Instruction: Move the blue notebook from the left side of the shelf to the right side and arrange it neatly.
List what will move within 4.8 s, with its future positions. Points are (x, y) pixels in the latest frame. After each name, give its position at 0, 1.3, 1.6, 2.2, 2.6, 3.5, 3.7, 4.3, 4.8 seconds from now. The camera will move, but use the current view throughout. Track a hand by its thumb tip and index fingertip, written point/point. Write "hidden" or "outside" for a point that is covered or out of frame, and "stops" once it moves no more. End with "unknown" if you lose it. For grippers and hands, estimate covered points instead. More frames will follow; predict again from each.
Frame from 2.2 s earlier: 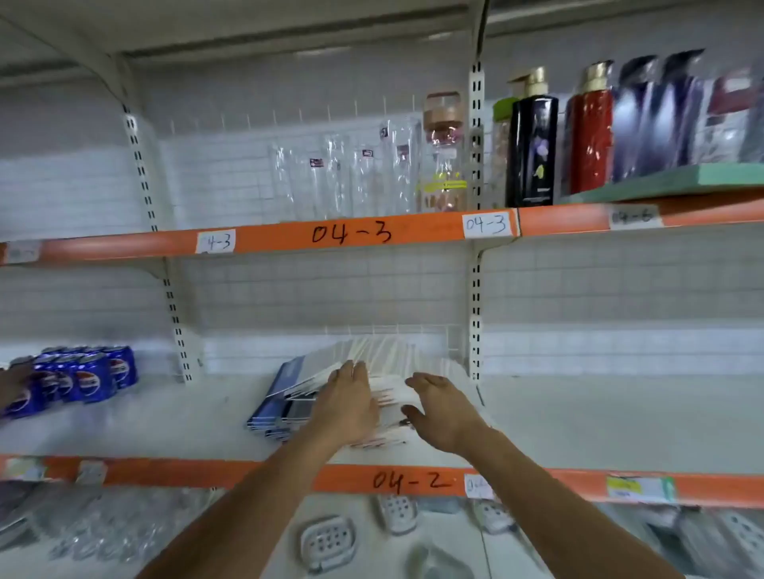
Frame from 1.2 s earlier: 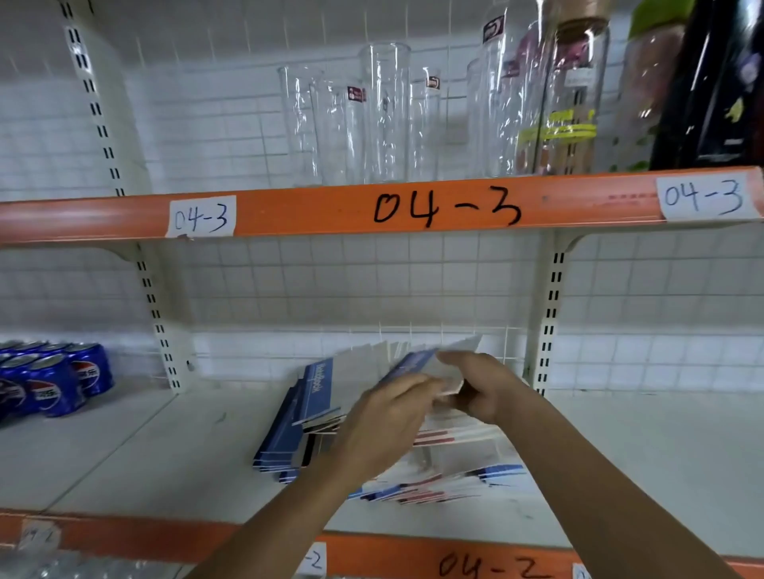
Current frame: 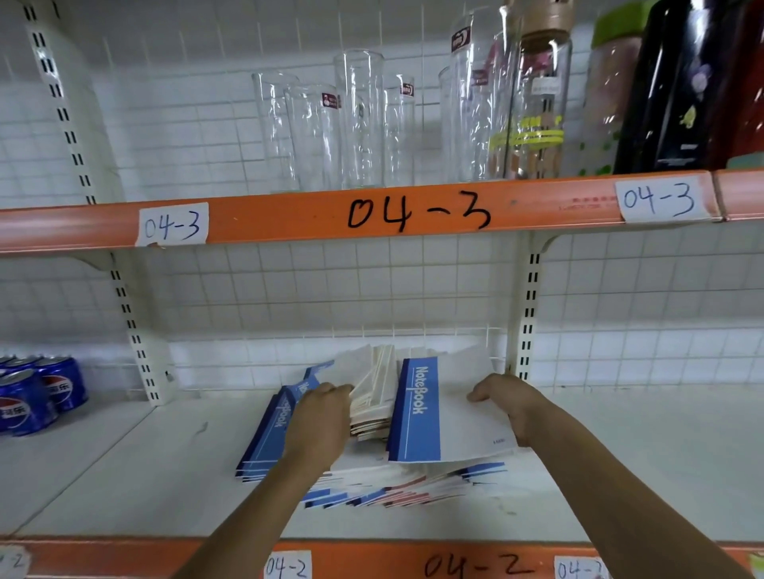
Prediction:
blue and white notebook bundle: (449, 406) (649, 428) (646, 422) outside outside outside outside outside outside
left hand: (340, 399)/(350, 386) (619, 439)/(624, 445) (626, 450)/(628, 456) (734, 415)/(739, 416) outside outside outside outside outside
right hand: (471, 399)/(471, 392) (711, 461)/(733, 457) (730, 479)/(733, 469) outside outside outside outside outside outside

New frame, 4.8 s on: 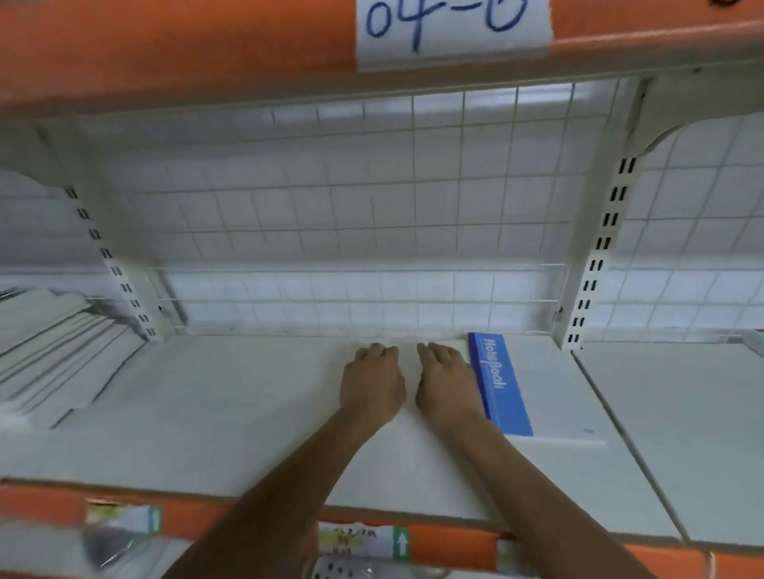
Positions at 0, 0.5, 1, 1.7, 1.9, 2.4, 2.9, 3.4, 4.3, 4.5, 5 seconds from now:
blue and white notebook bundle: hidden hidden hidden hidden hidden outside outside outside outside outside (94, 379)
left hand: (396, 359)/(392, 342) (133, 416)/(136, 390) outside outside outside outside outside outside outside outside (56, 405)/(64, 396)
right hand: (424, 376)/(423, 338) (155, 432)/(162, 382) outside outside outside outside outside outside outside (26, 351)/(11, 333) (127, 417)/(102, 418)

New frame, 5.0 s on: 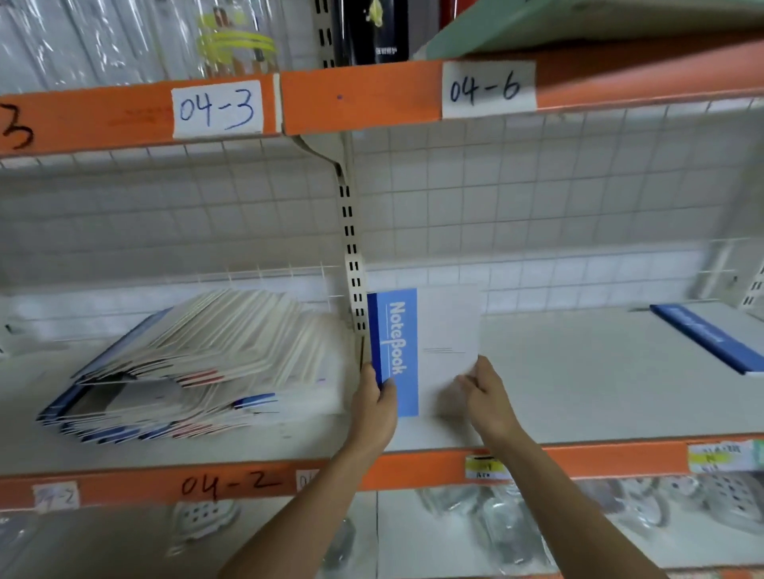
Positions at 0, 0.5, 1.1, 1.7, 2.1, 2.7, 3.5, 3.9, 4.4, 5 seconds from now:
blue and white notebook bundle: (425, 351) (424, 348) (544, 324) (701, 352) (711, 337) (675, 330) (678, 347) (673, 341) (672, 341) (668, 323)
left hand: (388, 378)/(390, 370) (386, 391)/(386, 379) (524, 371)/(518, 333) (743, 386)/(726, 359) (741, 338)/(739, 336) (700, 321)/(708, 333) (699, 335)/(718, 346) outside/(705, 319) outside/(708, 328) (639, 366)/(602, 343)
right hand: (463, 382)/(462, 380) (473, 400)/(465, 393) (648, 390)/(640, 347) outside outside outside outside outside outside (654, 376)/(635, 336)

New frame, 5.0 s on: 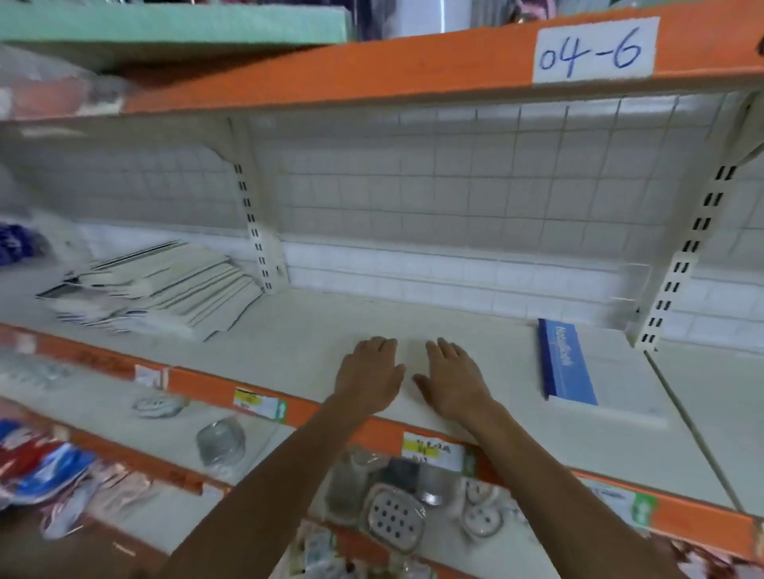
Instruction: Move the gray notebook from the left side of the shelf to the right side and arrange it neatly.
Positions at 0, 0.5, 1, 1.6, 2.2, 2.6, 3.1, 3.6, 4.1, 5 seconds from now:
blue and white notebook bundle: hidden hidden hidden hidden (114, 256) (131, 272) (144, 275) (153, 283) (171, 285) (269, 296)
left hand: (402, 358)/(392, 333) (221, 363)/(223, 350) (150, 306)/(154, 286) (96, 260)/(84, 245) (76, 243)/(95, 252) (98, 260)/(95, 268) (100, 243)/(119, 242) (100, 252)/(113, 256) (157, 281)/(165, 290) (241, 295)/(241, 291)
right hand: (412, 370)/(431, 334) (226, 374)/(251, 350) (167, 309)/(186, 290) (120, 275)/(135, 271) (131, 236)/(123, 257) (145, 275)/(144, 264) (147, 276)/(150, 268) (155, 287)/(162, 280) (197, 272)/(186, 278) (283, 324)/(291, 312)

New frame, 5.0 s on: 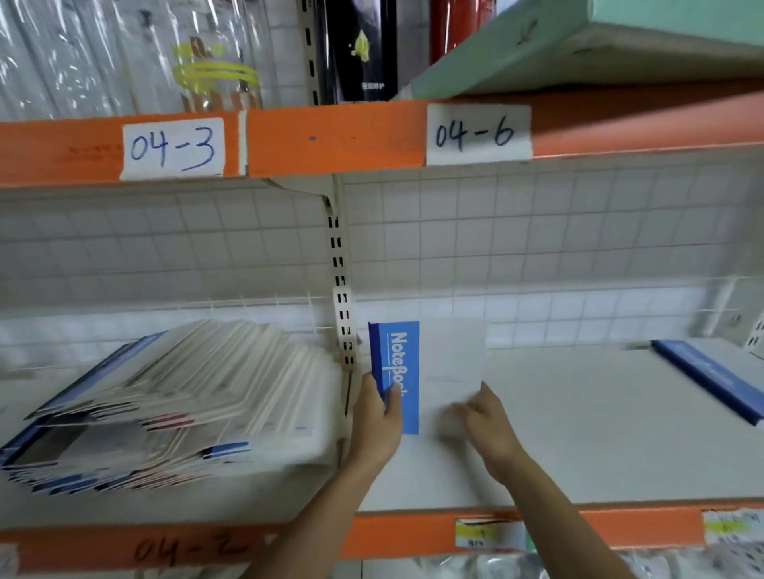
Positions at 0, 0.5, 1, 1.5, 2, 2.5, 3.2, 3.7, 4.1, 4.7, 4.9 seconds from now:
blue and white notebook bundle: (427, 376) (430, 368) (506, 382) (608, 375) (665, 366) (681, 374) (673, 381) (670, 384) (668, 382) (685, 368) (685, 368)
left hand: (395, 383)/(392, 377) (404, 413)/(403, 417) (525, 447)/(491, 406) (692, 439)/(662, 395) outside/(731, 376) outside/(740, 384) outside/(729, 388) outside/(717, 393) outside/(714, 393) (705, 396)/(649, 355) (608, 404)/(572, 369)
right hand: (454, 408)/(449, 389) (482, 424)/(483, 403) (546, 477)/(576, 426) (706, 437)/(732, 377) outside outside outside outside outside (716, 394)/(698, 359) (630, 408)/(612, 370)

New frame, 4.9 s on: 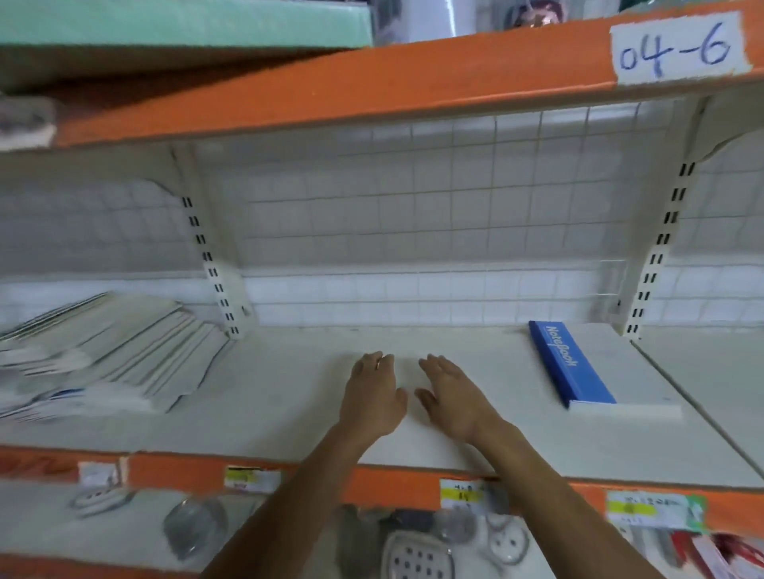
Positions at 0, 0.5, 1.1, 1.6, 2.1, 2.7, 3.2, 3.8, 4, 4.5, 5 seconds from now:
blue and white notebook: hidden hidden outside outside (77, 349) (95, 360) (151, 368) (35, 397) stops
gray and white notebook bundle: hidden hidden hidden hidden hidden hidden (28, 322) (94, 337) (124, 352) (113, 361) (119, 369)
left hand: (403, 379)/(386, 345) (191, 381)/(195, 340) (44, 333)/(14, 322) (25, 364)/(38, 333) (57, 360)/(89, 353) outside (25, 350)/(50, 327) (50, 356)/(89, 349) (22, 324)/(38, 314) (25, 373)/(38, 352) (40, 327)/(48, 311)
right hand: (415, 384)/(421, 348) (199, 389)/(225, 352) (85, 369)/(107, 347) (81, 362)/(91, 345) (121, 362)/(123, 353) (140, 368)/(154, 360) (200, 373)/(215, 375) (119, 327)/(115, 338) (130, 361)/(134, 349) (128, 364)/(125, 359) (135, 371)/(136, 363)

